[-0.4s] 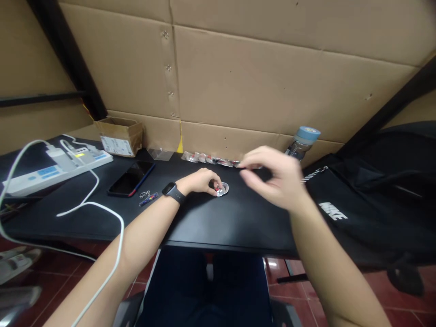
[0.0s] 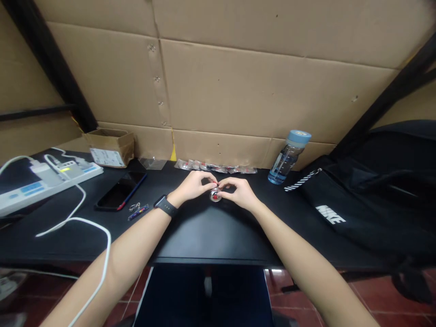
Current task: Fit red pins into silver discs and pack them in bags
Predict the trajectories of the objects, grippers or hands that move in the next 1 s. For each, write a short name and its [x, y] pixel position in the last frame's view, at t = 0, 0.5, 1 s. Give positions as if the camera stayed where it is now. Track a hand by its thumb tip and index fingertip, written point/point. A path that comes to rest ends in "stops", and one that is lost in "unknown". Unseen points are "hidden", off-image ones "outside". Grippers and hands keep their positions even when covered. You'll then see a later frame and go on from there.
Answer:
right hand: [217, 194]/[217, 188] [219, 195]/[228, 193] [224, 183]/[233, 183]

